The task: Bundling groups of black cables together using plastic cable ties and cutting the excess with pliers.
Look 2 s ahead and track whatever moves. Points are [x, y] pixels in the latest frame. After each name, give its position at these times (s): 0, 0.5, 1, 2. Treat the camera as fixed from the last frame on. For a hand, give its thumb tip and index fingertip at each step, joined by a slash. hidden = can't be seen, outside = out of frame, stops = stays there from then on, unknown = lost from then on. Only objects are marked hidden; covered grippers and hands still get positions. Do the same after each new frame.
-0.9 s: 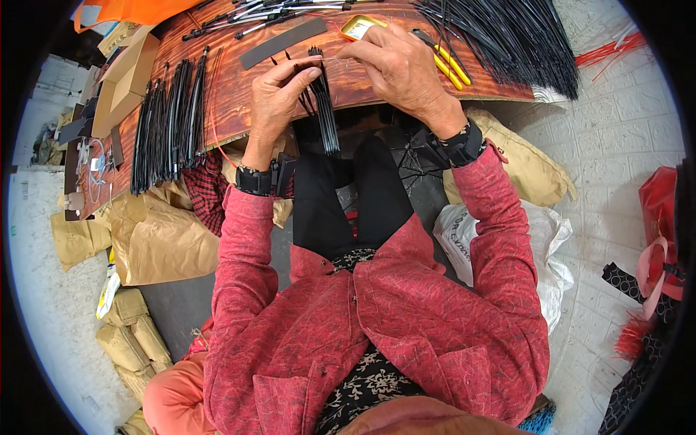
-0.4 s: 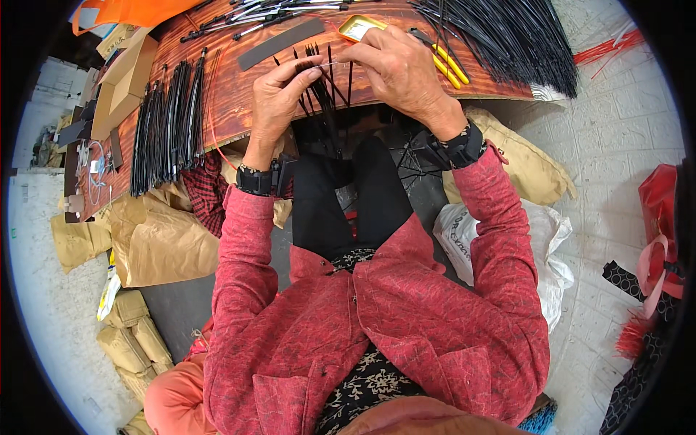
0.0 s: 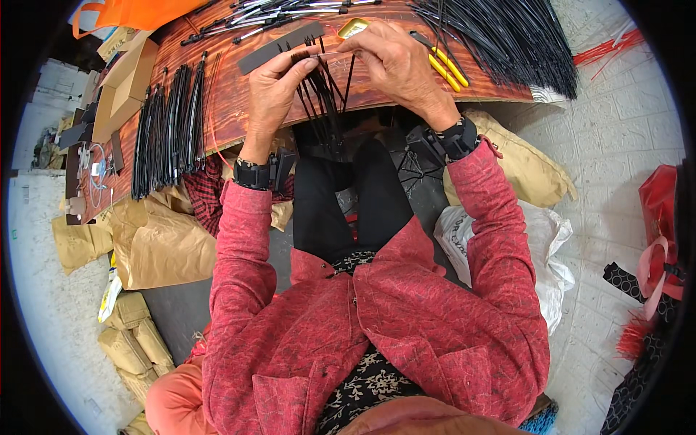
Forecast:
thin tie wire: [327, 53] [323, 52] [329, 52] [324, 37]
left hand: [313, 62]/[315, 48] [313, 64]/[316, 53] [316, 67]/[320, 56] [314, 44]/[318, 32]
right hand: [360, 48]/[348, 46] [356, 47]/[344, 46] [363, 50]/[347, 47] [348, 35]/[341, 33]

